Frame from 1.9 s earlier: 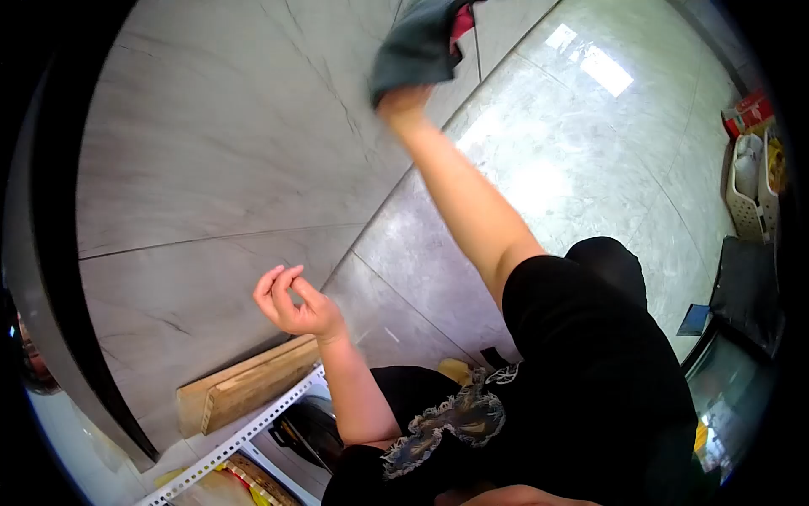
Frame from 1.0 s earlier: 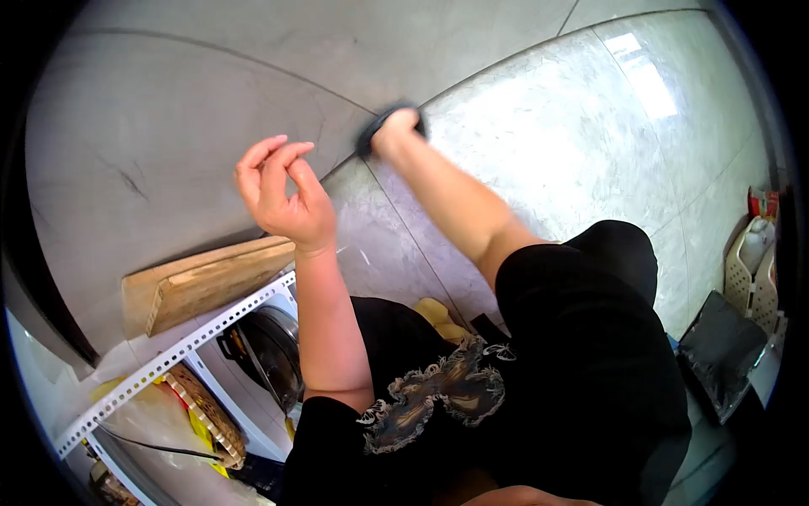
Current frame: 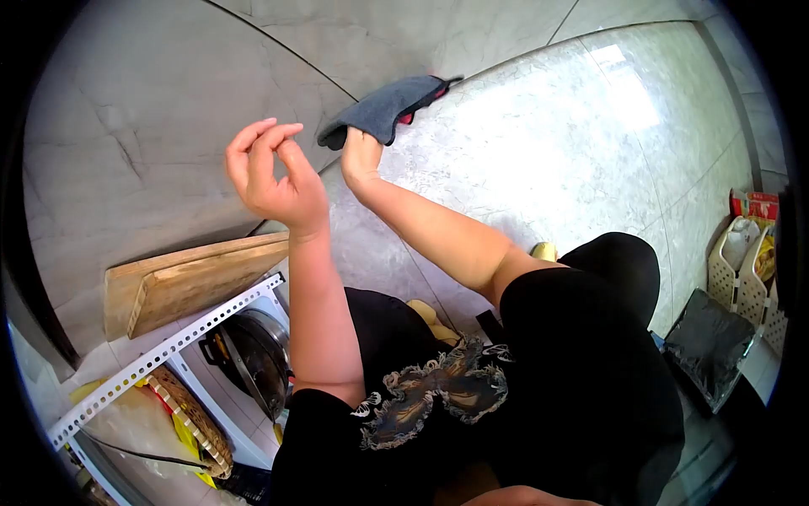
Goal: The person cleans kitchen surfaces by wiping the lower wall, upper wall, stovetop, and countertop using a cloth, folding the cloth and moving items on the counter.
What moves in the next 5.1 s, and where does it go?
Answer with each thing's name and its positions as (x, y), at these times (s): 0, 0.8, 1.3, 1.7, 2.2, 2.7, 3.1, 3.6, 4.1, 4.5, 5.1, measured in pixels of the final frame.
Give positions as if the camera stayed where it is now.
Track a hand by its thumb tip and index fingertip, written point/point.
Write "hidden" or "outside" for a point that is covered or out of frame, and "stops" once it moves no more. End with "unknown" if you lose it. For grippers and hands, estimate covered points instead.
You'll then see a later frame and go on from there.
gray and pink cleaning cloth: (386, 106) (400, 109) (417, 98) (396, 106) outside (244, 49) (338, 173) (364, 170) (411, 148) (415, 165) (366, 135)
left hand: (279, 139)/(298, 126) (293, 133)/(312, 120) (301, 130)/(323, 119) (300, 130)/(319, 120) (208, 188)/(209, 173) (256, 112)/(220, 96) (312, 140)/(313, 133) (285, 168)/(301, 132) (372, 181)/(325, 134) (386, 183)/(368, 156) (505, 224)/(460, 171)
right hand: (357, 113)/(365, 107) (382, 112)/(402, 92) (409, 94)/(422, 81) (384, 109)/(395, 91) outside (266, 115)/(227, 70) (426, 114)/(403, 61) (447, 66)/(410, 80) (444, 136)/(437, 69) (438, 135)/(413, 106) (430, 42)/(340, 98)

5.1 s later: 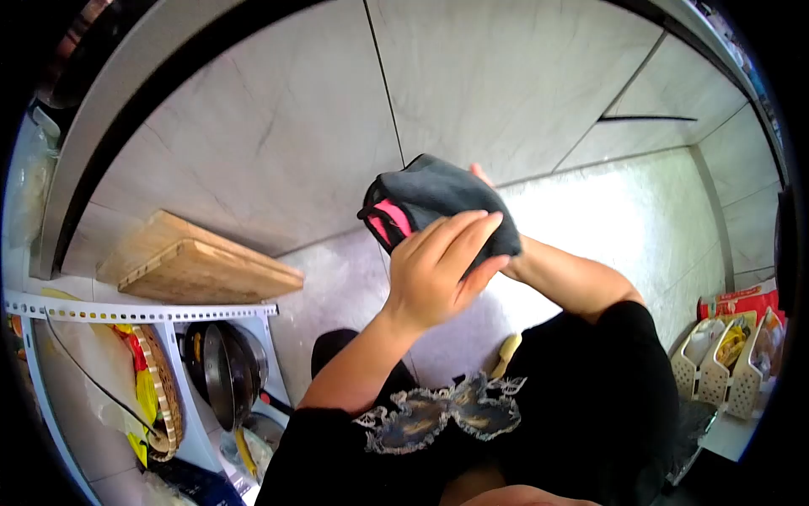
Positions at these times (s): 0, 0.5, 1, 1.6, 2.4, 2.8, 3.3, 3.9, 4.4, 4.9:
gray and pink cleaning cloth: (439, 202) (462, 25) (298, 85) (559, 44) (584, 24) (596, 38) (339, 92) (518, 153) (580, 72) (509, 173)
left hand: (504, 254)/(490, 225) (406, 211)/(414, 204) (376, 205)/(385, 201) (358, 195)/(365, 183) (398, 190)/(408, 180) (387, 188)/(398, 178) (407, 186)/(407, 184) (386, 183)/(386, 164) (386, 183)/(386, 165) (368, 184)/(374, 171)
right hand: (479, 161)/(421, 177) (404, 70)/(406, 21) (289, 139)/(233, 121) (554, 32)/(587, 28) (558, 22)/outside (579, 23)/(623, 23) (331, 138)/(288, 111) (536, 153)/(528, 162) (587, 48)/(624, 33) (525, 173)/(516, 170)

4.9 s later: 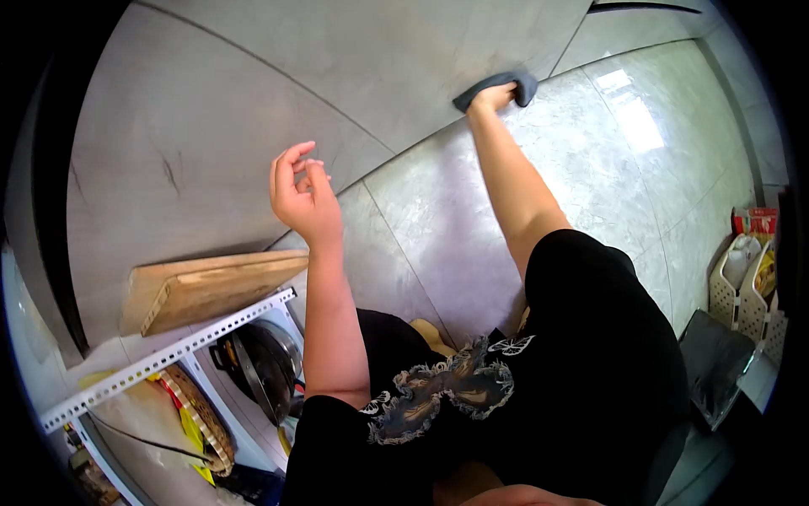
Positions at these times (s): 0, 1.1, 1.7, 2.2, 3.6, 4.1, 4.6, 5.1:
gray and pink cleaning cloth: (498, 87) (442, 37) (464, 40) (297, 85) (223, 50) (269, 21) (121, 214) outside
left hand: (309, 164)/(310, 147) (290, 168)/(297, 154) (296, 178)/(306, 167) (332, 197)/(333, 186) (382, 149)/(382, 150) (374, 148)/(376, 148) (381, 137)/(370, 128) (316, 168)/(321, 159)
right hand: (517, 83)/(507, 81) (403, 49)/(457, 23) (417, 61)/(447, 17) (256, 138)/(254, 69) (266, 81)/(168, 77) (303, 50)/(221, 10) (137, 226)/(109, 260) (329, 6)/outside

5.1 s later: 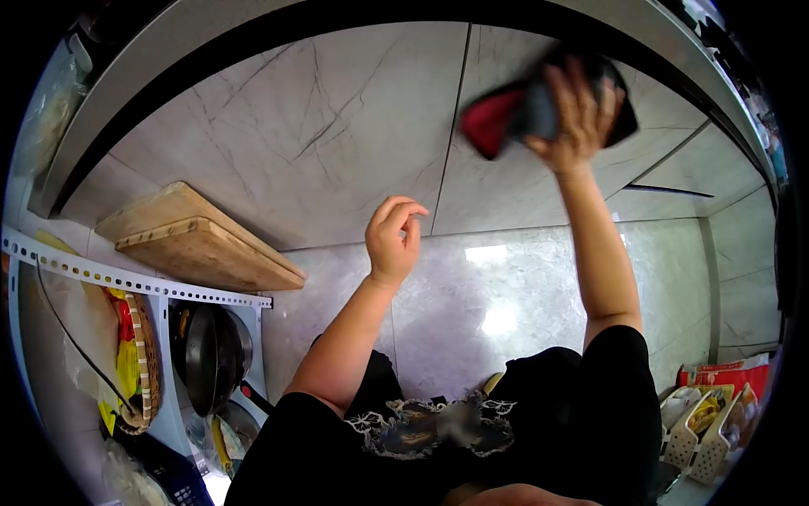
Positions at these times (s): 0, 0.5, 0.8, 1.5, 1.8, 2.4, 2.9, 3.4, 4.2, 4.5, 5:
gray and pink cleaning cloth: (551, 106) (577, 110) (273, 96) (692, 134) (627, 95) (571, 78) (687, 118) (427, 65) (455, 211) (469, 165) (376, 229)
left hand: (410, 217)/(422, 213) (406, 216)/(418, 217) (456, 226)/(454, 217) (435, 232)/(448, 235) (443, 227)/(457, 229) (451, 228)/(465, 231) (431, 224)/(444, 228) (453, 230)/(458, 233) (477, 306)/(473, 304) (475, 319)/(469, 314) (454, 319)/(441, 310)
right hand: (515, 130)/(549, 68) (567, 92)/(613, 93) (233, 127)/(193, 92) (688, 124)/(706, 109) (605, 87)/(632, 68) (544, 88)/(558, 44) (717, 111)/(706, 98) (408, 64)/(420, 1) (448, 227)/(428, 225) (475, 171)/(431, 160) (353, 239)/(347, 221)

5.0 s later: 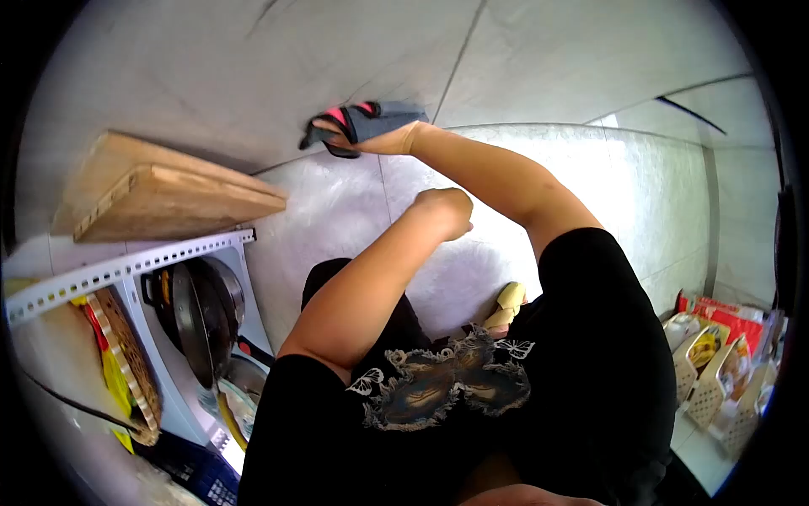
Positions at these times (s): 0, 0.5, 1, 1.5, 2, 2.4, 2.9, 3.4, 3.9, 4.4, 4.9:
gray and pink cleaning cloth: (363, 125) (576, 114) (493, 47) (653, 41) (646, 109) (559, 125) (465, 160) (742, 218) hidden hidden hidden
left hand: (469, 230)/(452, 220) (463, 218)/(458, 200) (468, 208)/(465, 185) (463, 147)/(466, 137) (479, 164)/(482, 161) (500, 168)/(501, 165) unknown
right hand: (334, 142)/(323, 121) (557, 127)/(542, 111) (466, 67)/(476, 27) outside/(685, 18) (646, 92)/(661, 99) (579, 120)/(563, 121) (492, 150)/(472, 137) (751, 181)/(736, 139) unknown

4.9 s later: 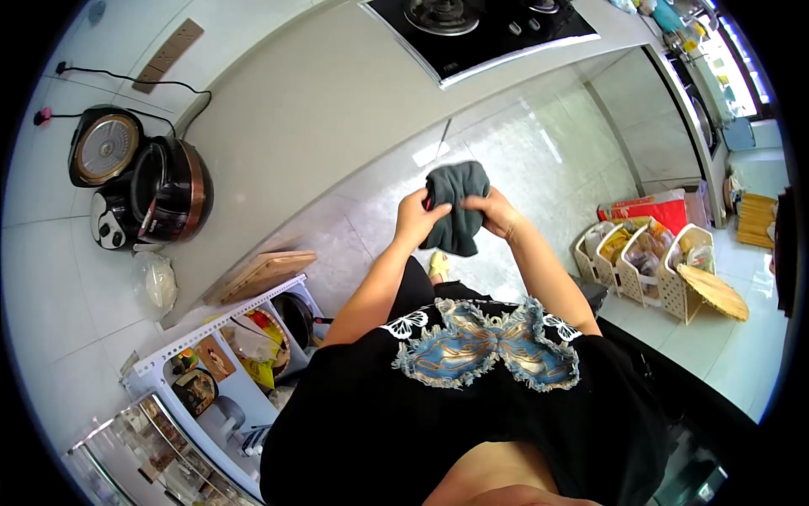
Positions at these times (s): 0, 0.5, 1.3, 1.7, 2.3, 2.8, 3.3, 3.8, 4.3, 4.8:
gray and pink cleaning cloth: (455, 206) (321, 123) (302, 78) outside outside outside outside outside hidden hidden
left hand: (450, 208)/(441, 198) (323, 138)/(284, 127) (291, 73)/(288, 69) outside/(136, 4) outside outside outside outside unknown
right hand: (462, 202)/(456, 186) (418, 128)/(436, 108) (463, 94)/(488, 112) (466, 94)/(489, 110) (466, 95)/(488, 111) (461, 92)/(483, 104) (462, 92)/(485, 101) (472, 112)/(494, 110) (383, 71)/(383, 52) (388, 70)/(386, 54)

